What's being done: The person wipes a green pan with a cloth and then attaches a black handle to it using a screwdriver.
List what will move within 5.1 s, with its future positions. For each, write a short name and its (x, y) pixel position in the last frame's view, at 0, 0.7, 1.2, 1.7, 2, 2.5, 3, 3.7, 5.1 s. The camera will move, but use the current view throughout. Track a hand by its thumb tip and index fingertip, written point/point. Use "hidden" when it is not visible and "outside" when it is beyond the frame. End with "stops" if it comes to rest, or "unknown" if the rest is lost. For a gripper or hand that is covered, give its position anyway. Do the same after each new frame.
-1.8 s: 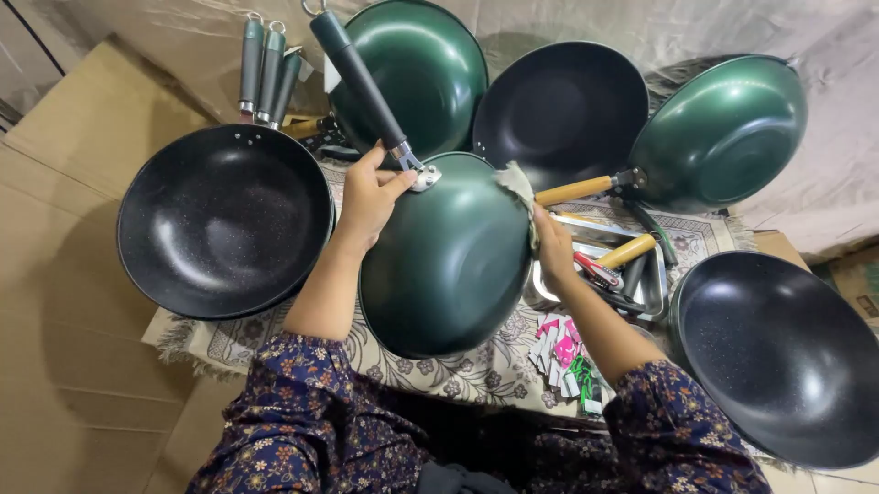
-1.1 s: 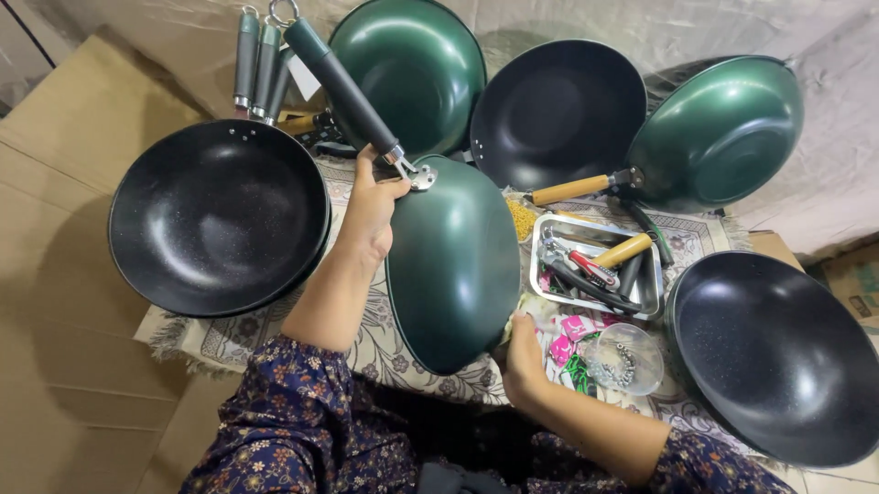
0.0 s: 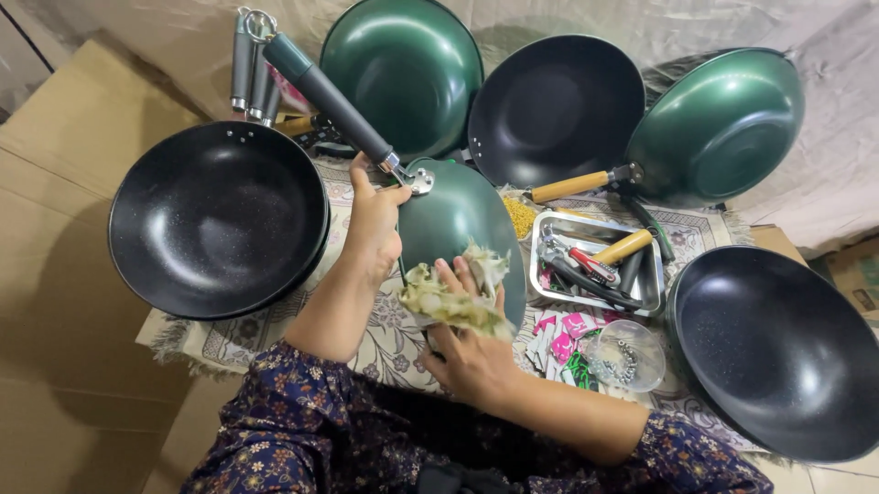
green wok with grey-green handle and black interior: (460, 240) (477, 234) (486, 228) (485, 230) (479, 227) (469, 202) (460, 227) (470, 242) (215, 176)
stained pale cloth: (457, 296) (588, 244) (595, 218) hidden hidden hidden (484, 303) stops
left hand: (406, 195)/(376, 151) (418, 173)/(381, 143) (434, 174)/(420, 144) (425, 196)/(418, 179) (416, 170)/(416, 159) (380, 153)/(364, 140) (387, 165)/(375, 153) (394, 181)/(387, 156) (125, 189)/(99, 171)
right hand: (416, 348)/(418, 293) (546, 275)/(560, 272) (561, 246)/(568, 243) (548, 250)/(554, 260) (545, 245)/(555, 259) (490, 326)/(499, 298) (537, 247)/(548, 236) (585, 206)/(582, 210) (363, 172)/(366, 163)

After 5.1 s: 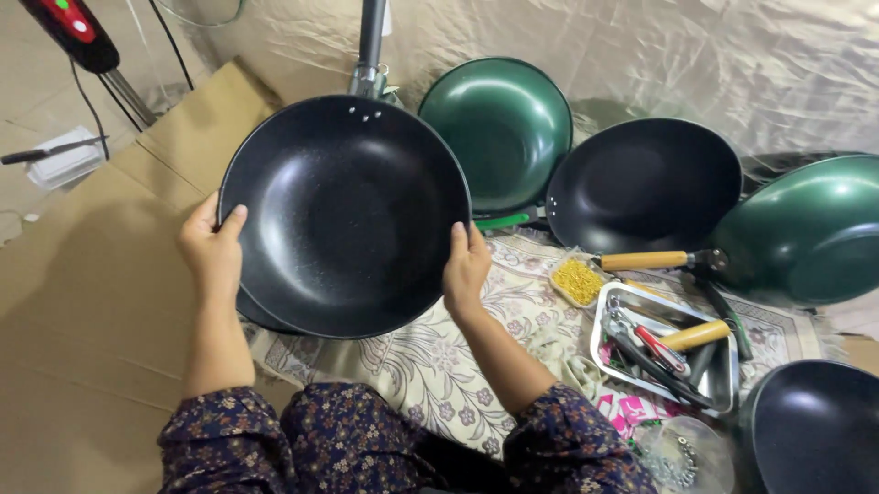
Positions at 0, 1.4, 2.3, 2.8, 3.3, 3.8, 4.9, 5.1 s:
green wok with grey-green handle and black interior: (345, 217) (306, 238) (306, 234) (294, 235) stops
handleless green wok with speckled black interior: (821, 432) (821, 432) (821, 432) (821, 432) (821, 432) (821, 432) (841, 489) (849, 488)
left hand: (249, 205)/(232, 186) (226, 216)/(213, 195) (224, 235)/(207, 205) (284, 220)/(268, 184) (514, 234)/(526, 217) (683, 334)/(688, 320) (748, 400)/(755, 375) (748, 398)/(757, 376)
right hand: (458, 220)/(460, 211) (390, 263)/(415, 234) (379, 273)/(406, 228) (378, 273)/(410, 229) (520, 266)/(535, 238) (731, 352)/(753, 333) outside outside

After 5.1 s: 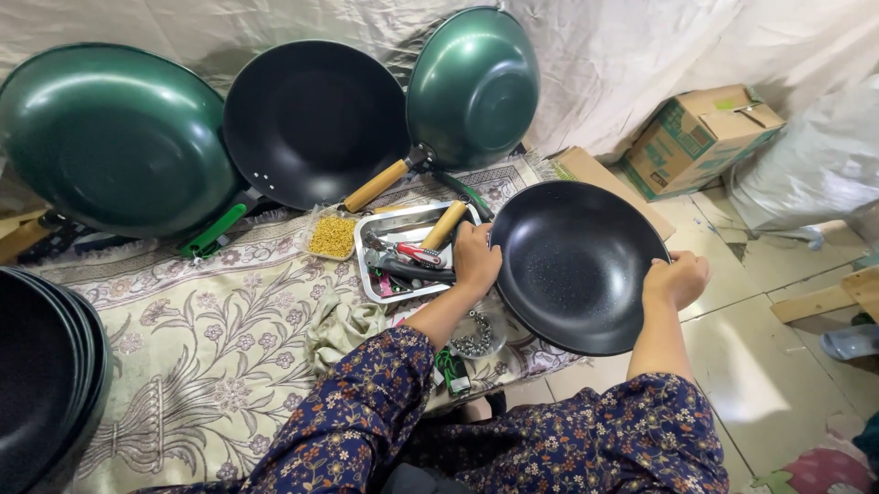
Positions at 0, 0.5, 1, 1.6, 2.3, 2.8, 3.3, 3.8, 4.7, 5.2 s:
stained pale cloth: (343, 331) (343, 331) (343, 331) (343, 331) (343, 331) (343, 331) (330, 363) (349, 343) (334, 336) (334, 336)
handleless green wok with speckled black interior: (580, 268) (587, 250) (489, 213) (279, 283) (259, 319) (254, 319) (258, 316) (256, 317) (248, 324) (243, 333)
left hand: (494, 249)/(490, 229) (489, 239)/(486, 216) (373, 214)/(367, 188) (149, 294)/(128, 274) (161, 293)/(139, 287) (165, 295)/(146, 283) (140, 301)/(142, 280) (132, 295)/(140, 276) (137, 282)/(146, 265) (184, 256)/(198, 243)
right hand: (657, 261)/(671, 261) (679, 240)/(693, 232) (590, 191)/(606, 183) (380, 241)/(394, 229) (350, 296)/(362, 286) (337, 299)/(350, 290) (340, 383)/(331, 307) (360, 345)/(363, 336) (340, 280)/(339, 263) (347, 308)/(350, 312)

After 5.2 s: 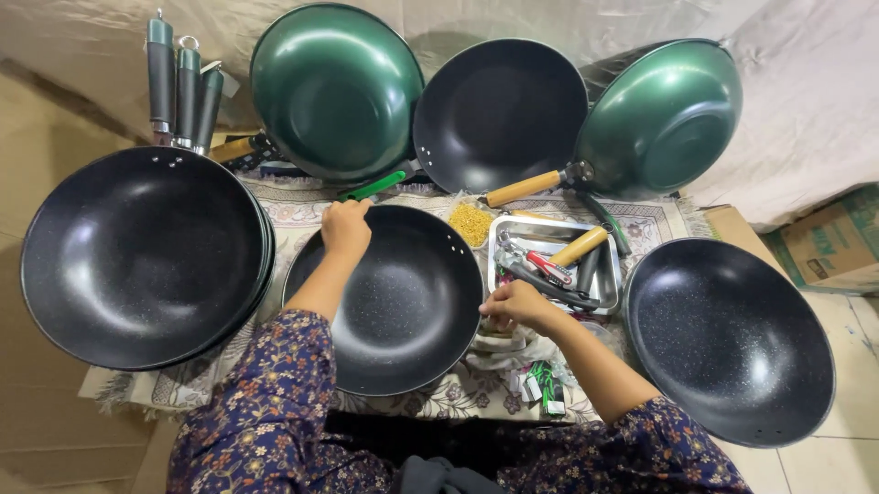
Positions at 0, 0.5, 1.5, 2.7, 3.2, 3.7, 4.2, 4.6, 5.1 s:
black pan handle with metal bracket: (552, 288) (552, 288) (552, 288) (529, 276) (537, 285) (551, 291) (537, 283) (527, 279) (536, 274)
left hand: (357, 216)/(370, 207) (398, 211)/(409, 209) (426, 219)/(438, 219) (484, 243)/(495, 244) (512, 282)/(517, 270) (511, 281)/(519, 270) (500, 259)/(518, 239) (494, 248)/(510, 236) (496, 248)/(512, 238)
right hand: (484, 310)/(484, 314) (478, 318)/(484, 323) (459, 350)/(472, 353) (526, 286)/(532, 282) (538, 300)/(546, 262) (565, 274)/(568, 254) (556, 269)/(552, 266) (531, 297)/(536, 273) (537, 288)/(536, 271)

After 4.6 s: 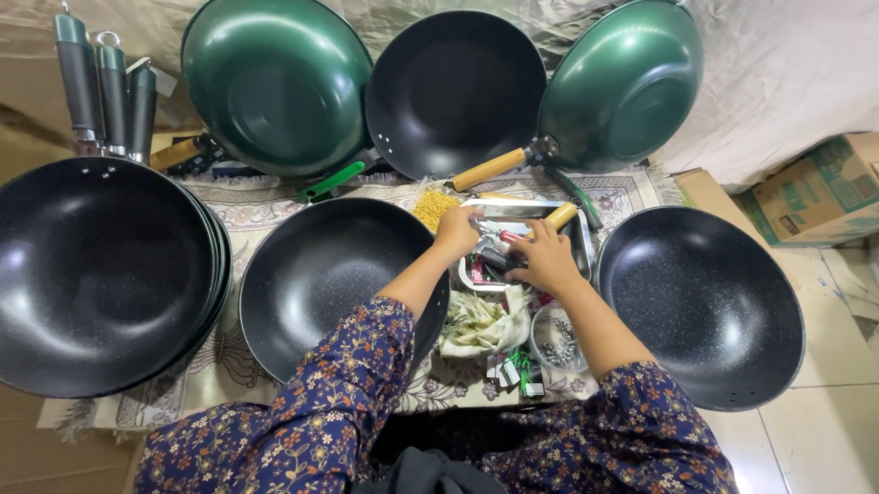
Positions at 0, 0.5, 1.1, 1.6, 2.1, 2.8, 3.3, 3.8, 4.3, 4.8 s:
black pan handle with metal bracket: (501, 261) (511, 254) (518, 239) (517, 224) (530, 212) (543, 187) (552, 188) (530, 201) (516, 234) (494, 266)
red handle with metal end: (511, 239) (509, 237) (508, 248) (507, 259) (507, 259) (507, 259) (507, 259) (507, 259) hidden hidden
left hand: (467, 232)/(483, 218) (469, 231)/(485, 220) (478, 232)/(494, 210) (490, 231)/(497, 191) (485, 223)/(487, 224) (507, 240)/(512, 244) (505, 238)/(502, 231) (481, 250)/(476, 241) (458, 337)/(437, 303) (454, 339)/(445, 316)
right hand: (508, 278)/(511, 254) (514, 269)/(512, 251) (524, 248)/(528, 236) (525, 234)/(524, 219) (562, 185)/(521, 197) (512, 229)/(518, 209) (513, 222)/(525, 201) (480, 250)/(495, 224) (469, 273)/(474, 243) (467, 308)/(458, 283)

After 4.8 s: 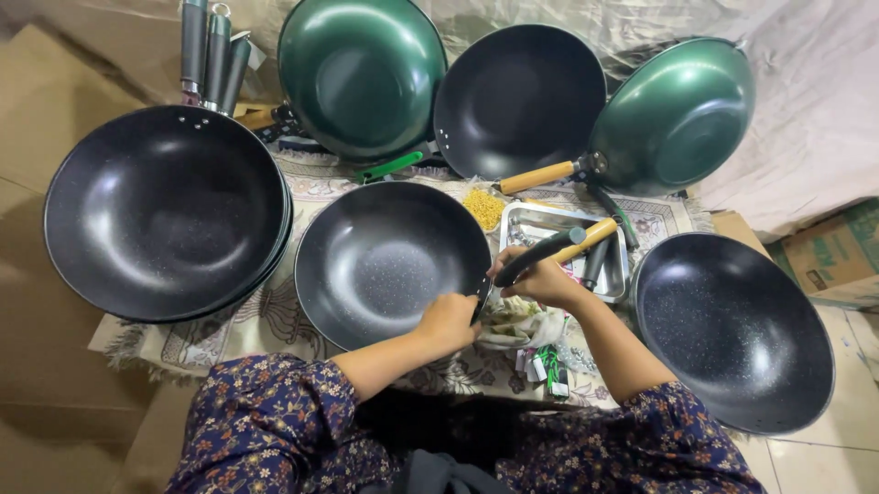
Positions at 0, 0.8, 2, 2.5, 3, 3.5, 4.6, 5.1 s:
handleless green wok with speckled black interior: (393, 268) (407, 256) (420, 275) stops
black pan handle with metal bracket: (533, 257) (563, 242) (553, 202) (540, 205) (527, 206) (507, 180) (502, 181) (506, 188)
left hand: (479, 326)/(472, 305) (474, 292)/(476, 280) (443, 243)/(446, 240) (444, 246)/(446, 245) (449, 259)/(444, 246) (438, 241)/(432, 232) (442, 245)/(437, 236) (441, 251)/(439, 239)
right hand: (498, 297)/(492, 271) (498, 281)/(500, 254) (476, 260)/(482, 225) (469, 258)/(473, 227) (462, 255)/(466, 233) (474, 252)/(481, 217) (472, 252)/(482, 226) (466, 256)/(475, 226)

